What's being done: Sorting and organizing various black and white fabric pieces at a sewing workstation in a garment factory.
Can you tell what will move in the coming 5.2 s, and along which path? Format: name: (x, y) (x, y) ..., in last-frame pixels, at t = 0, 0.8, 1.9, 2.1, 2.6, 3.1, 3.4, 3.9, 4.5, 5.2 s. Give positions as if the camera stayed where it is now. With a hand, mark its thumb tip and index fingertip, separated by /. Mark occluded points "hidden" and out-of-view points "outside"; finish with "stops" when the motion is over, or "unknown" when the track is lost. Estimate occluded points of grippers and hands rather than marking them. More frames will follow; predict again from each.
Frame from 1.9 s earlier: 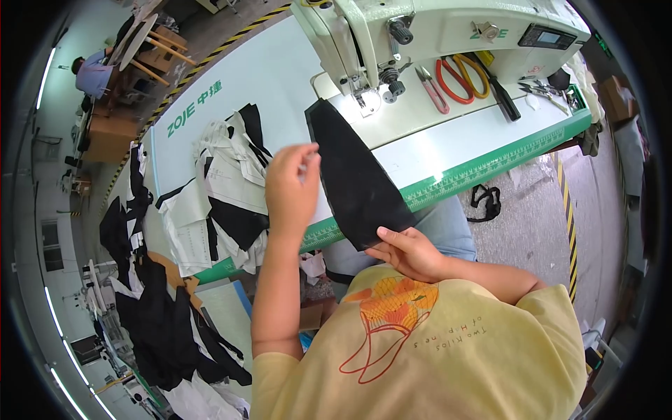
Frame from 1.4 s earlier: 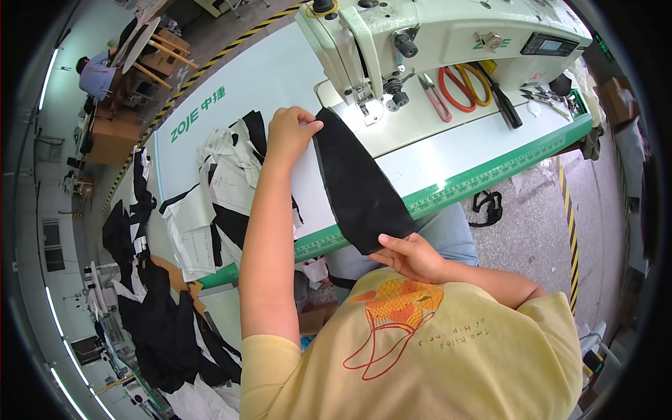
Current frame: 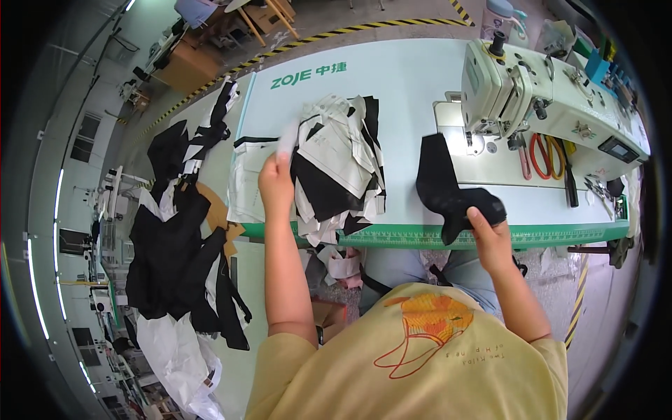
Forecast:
black fabric piece bundled with white patterns: (442, 189) (510, 126) (446, 190) (447, 192) (448, 198) (448, 200) (447, 200) (446, 202) (444, 202) (444, 197)
white tapered paper pattern: (288, 140) (461, 211) (467, 248) stops
left hand: (292, 162)/(279, 150) (455, 240)/(443, 210) (410, 139)/(391, 117) (426, 131)/(408, 108) (405, 140)/(402, 112) (400, 148)/(401, 121) (402, 150)/(406, 141) (408, 145)/(406, 138) (407, 143)/(405, 137) (409, 137)/(407, 132)
right hand: (470, 209)/(463, 203) (569, 105)/(536, 102) (474, 214)/(467, 218) (475, 214)/(468, 221) (474, 221)/(467, 229) (474, 228)/(468, 218) (472, 231)/(466, 217) (470, 226)/(469, 239) (466, 228)/(470, 248) (463, 224)/(468, 245)

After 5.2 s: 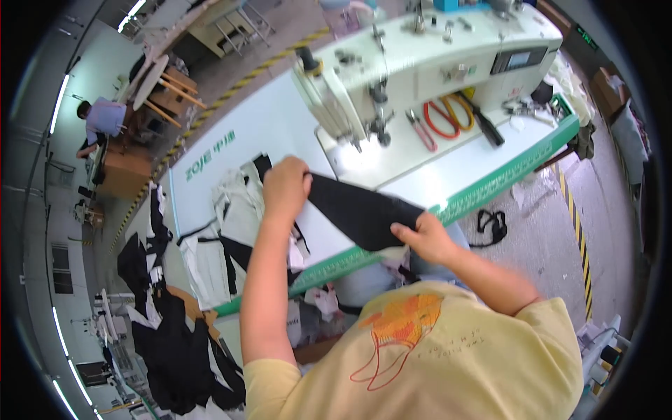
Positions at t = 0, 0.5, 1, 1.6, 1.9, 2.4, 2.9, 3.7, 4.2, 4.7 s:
black fabric piece bundled with white patterns: (362, 213) (363, 211) (369, 212) (368, 224) (370, 223) (358, 208) (338, 175) (376, 244) (358, 222) (359, 209)
white tapered paper pattern: (392, 253) hidden hidden hidden (414, 260) (365, 239) (343, 207) (371, 248) (373, 222) (375, 216)
white paper pattern with black fabric: (239, 226) (239, 226) (239, 226) (239, 226) (239, 226) (239, 226) (239, 226) (239, 226) (254, 231) (247, 227)
left hand: (308, 176)/(304, 172) (375, 263)/(377, 223) (386, 261)/(380, 224) (364, 260)/(377, 237) (359, 262)/(377, 243) (353, 248)/(356, 232) (325, 217)/(300, 200) (369, 255)/(365, 249) (241, 225)/(228, 214) (232, 227)/(222, 220)
right hand: (392, 228)/(410, 241) (399, 233)/(413, 247) (410, 240)/(407, 255) (389, 280)/(396, 281) (420, 241)/(414, 215) (392, 224)/(397, 219) (377, 214)/(393, 214) (376, 260)/(358, 231) (386, 180)/(378, 185) (388, 175)/(379, 178)

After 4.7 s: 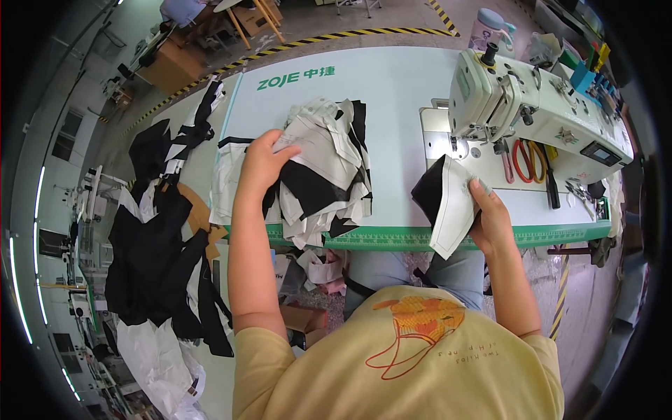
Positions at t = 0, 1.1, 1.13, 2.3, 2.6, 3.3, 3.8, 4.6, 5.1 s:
black fabric piece bundled with white patterns: (433, 194) (434, 199) (430, 199) (431, 194) (435, 192) (421, 163) (425, 187) (436, 190) (413, 206)
white paper pattern with black fabric: (315, 157) (431, 173) (433, 176) (439, 181) (442, 179) hidden hidden hidden hidden
narrow white pattern with black fabric: hidden (311, 174) (311, 174) (314, 158) (311, 167) (415, 168) (424, 177) (436, 178) hidden
triangular white pattern with black fabric: hidden hidden hidden hidden hidden (315, 170) (315, 170) (307, 156) (439, 195)
left hand: (297, 150)/(286, 140) (422, 199)/(425, 186) (401, 187)/(400, 175) (319, 163)/(314, 150) (337, 179)/(327, 168) (445, 191)/(438, 167) (378, 182)/(382, 169) (305, 166)/(301, 166) (406, 219)/(417, 214)
right hand: (475, 178)/(462, 177) (460, 173)/(449, 165) (461, 173)/(451, 165) (472, 178)/(461, 171) (473, 177)/(462, 169) (455, 181)/(439, 172) (452, 173)/(447, 165) (466, 176)/(456, 168) (439, 188)/(418, 187)

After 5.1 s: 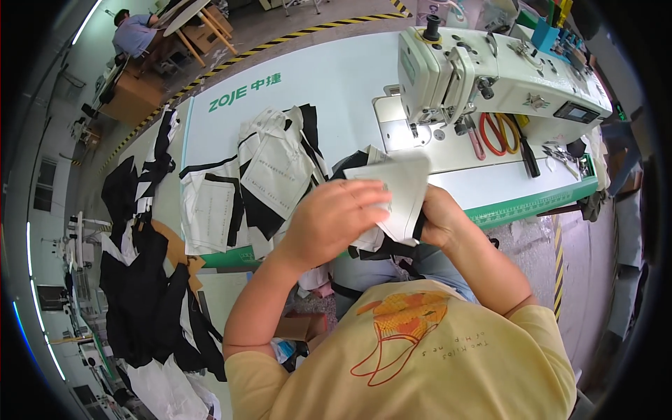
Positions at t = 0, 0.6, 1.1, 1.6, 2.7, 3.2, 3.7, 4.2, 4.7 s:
black fabric piece bundled with white patterns: (378, 205) (395, 207) (406, 200) (408, 199) (411, 195) (403, 189) (376, 198) (384, 189) (377, 192)
triangular white pattern with black fabric: (397, 194) (396, 211) (413, 199) (416, 199) (417, 195) (411, 189) hidden hidden hidden
wide white pattern with black fabric: (275, 178) (275, 178) (264, 175) (236, 167) (217, 199) (180, 189) (384, 181) (392, 173) (396, 183)
left hand: (369, 223)/(379, 215) (401, 258)/(391, 228) (313, 185)/(291, 161) (217, 183)/(226, 171) (212, 215)/(193, 213) (170, 203)/(158, 196) (361, 174)/(357, 155) (368, 163)/(362, 145) (285, 131)/(338, 128)
right hand: (402, 181)/(380, 183) (403, 196)/(398, 191) (423, 182)/(418, 174) (425, 179)/(420, 175) (428, 175)/(423, 169) (419, 171)/(415, 165) (395, 167)/(379, 169) (452, 144)/(393, 147) (416, 169)/(391, 155)

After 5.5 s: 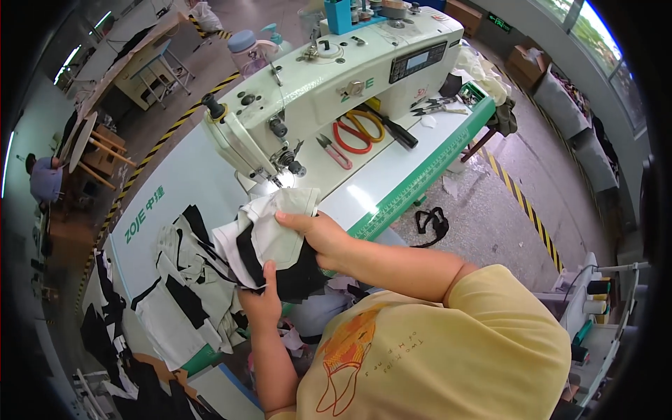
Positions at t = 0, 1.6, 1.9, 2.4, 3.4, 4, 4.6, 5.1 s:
black fabric piece bundled with white patterns: (271, 241) (283, 262) (267, 303) (298, 315) (255, 301) (252, 303) (290, 254) (333, 249)
left hand: (270, 264)/(252, 251) (316, 287)/(267, 275) (312, 309)/(285, 288) (325, 348)/(321, 304) (256, 322)/(271, 291) (254, 324)/(265, 297) (302, 272)/(280, 240) (309, 286)/(294, 249)
right hand: (276, 214)/(270, 211) (268, 263)/(261, 256) (262, 338)/(244, 316) (308, 337)/(286, 338) (301, 218)/(299, 204) (300, 205)/(304, 202) (360, 262)/(360, 254) (341, 236)/(341, 234)

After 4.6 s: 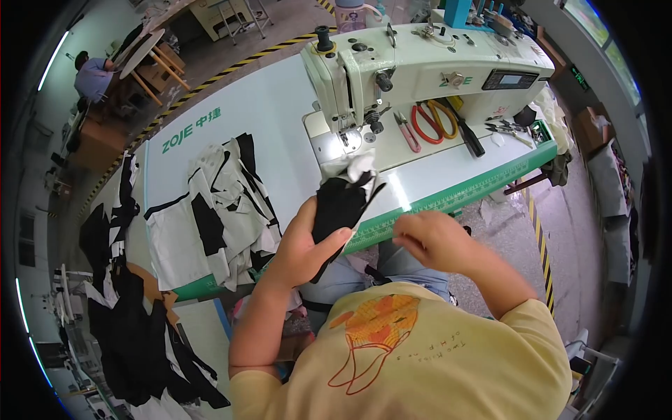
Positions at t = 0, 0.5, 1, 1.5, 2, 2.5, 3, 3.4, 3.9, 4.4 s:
black fabric piece bundled with white patterns: (341, 208) (389, 217) (378, 217) (381, 258) (347, 257) (288, 192) (284, 188) (307, 330) (276, 217) (344, 297)
left hand: (347, 229)/(335, 192) (348, 246)/(353, 202) (335, 239)/(343, 211) (341, 253)/(356, 234) (318, 263)/(325, 246) (286, 224)/(258, 192) (276, 238)/(252, 206) (270, 349)/(274, 310) (273, 244)/(249, 224) (318, 320)/(313, 283)
right hand: (401, 241)/(404, 234) (392, 210)/(392, 208) (380, 212)/(378, 200) (372, 242)/(369, 236) (349, 245)/(339, 235) (356, 274)/(354, 266) (331, 269)/(329, 262) (347, 245)/(342, 246) (358, 279)/(342, 286) (359, 215)/(355, 218)

